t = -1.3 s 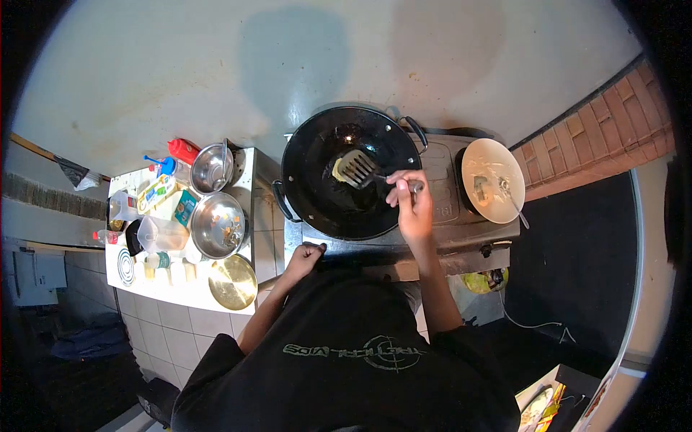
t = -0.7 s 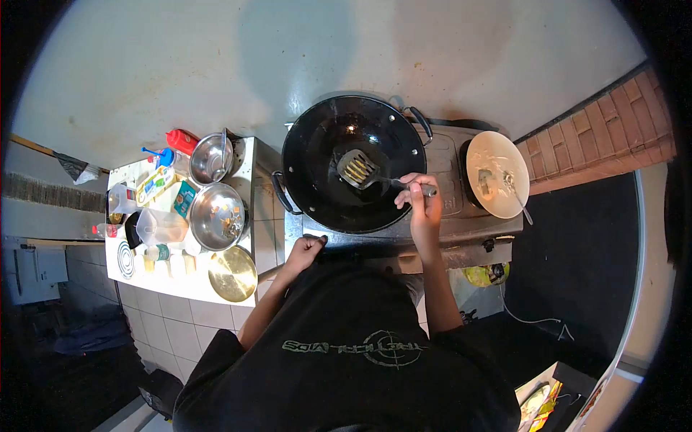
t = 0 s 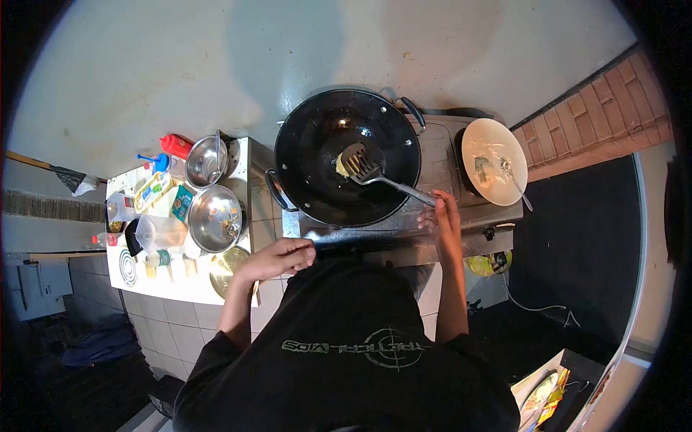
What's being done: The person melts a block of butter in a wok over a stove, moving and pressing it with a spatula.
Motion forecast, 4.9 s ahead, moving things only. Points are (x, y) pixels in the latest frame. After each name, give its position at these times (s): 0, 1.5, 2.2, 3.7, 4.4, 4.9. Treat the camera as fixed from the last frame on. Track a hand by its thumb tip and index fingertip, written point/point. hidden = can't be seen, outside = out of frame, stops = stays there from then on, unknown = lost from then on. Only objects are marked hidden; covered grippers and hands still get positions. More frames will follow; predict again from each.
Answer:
slotted metal spatula: (384, 179) (383, 175) (383, 175) (373, 175) (389, 169) (374, 166)
left hand: (315, 249)/(308, 261) (378, 267)/(383, 257) (383, 270)/(383, 259) (400, 412)/(415, 425) (337, 279)/(336, 268) (308, 239)/(302, 239)
right hand: (439, 198)/(434, 191) (367, 165)/(319, 223) (369, 165)/(331, 226) (409, 200)/(413, 188) (428, 164)/(424, 158) (382, 150)/(390, 145)

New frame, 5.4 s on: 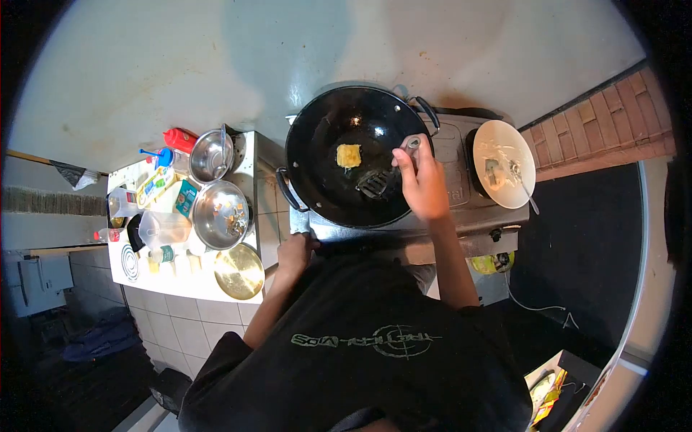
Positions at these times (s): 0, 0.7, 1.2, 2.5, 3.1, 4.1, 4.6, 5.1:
right hand: (398, 149)/(406, 148) (402, 154)/(408, 153) (392, 162)/(401, 156) (396, 156)/(403, 156) stops

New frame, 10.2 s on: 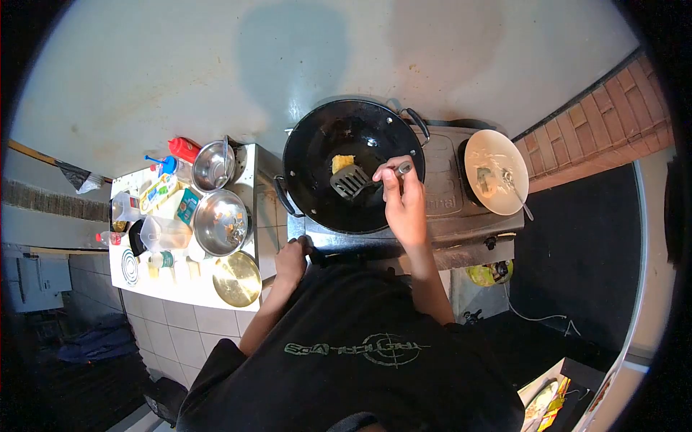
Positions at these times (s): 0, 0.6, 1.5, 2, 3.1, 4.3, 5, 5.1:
slotted metal spatula: (370, 180) (372, 188) (381, 189) (378, 184) (375, 184) (379, 187) (376, 180) (378, 180)

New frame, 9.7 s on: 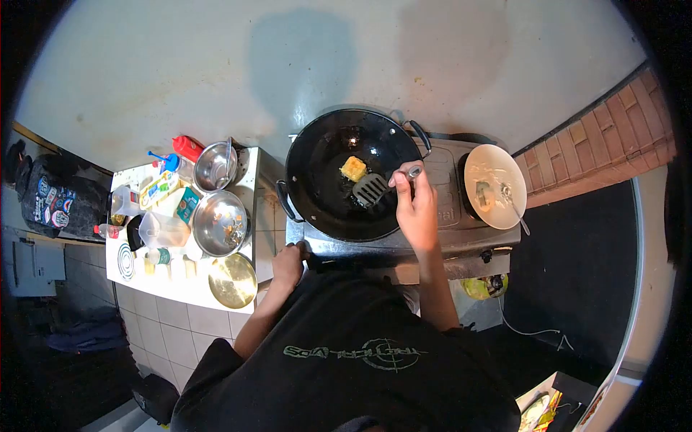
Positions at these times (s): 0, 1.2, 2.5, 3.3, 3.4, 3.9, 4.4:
right hand: (396, 171)/(402, 172) (388, 173)/(396, 176) (384, 178)/(394, 182) (384, 184)/(392, 187) (384, 183)/(390, 187) (386, 175)/(394, 179) (388, 177)/(395, 179)

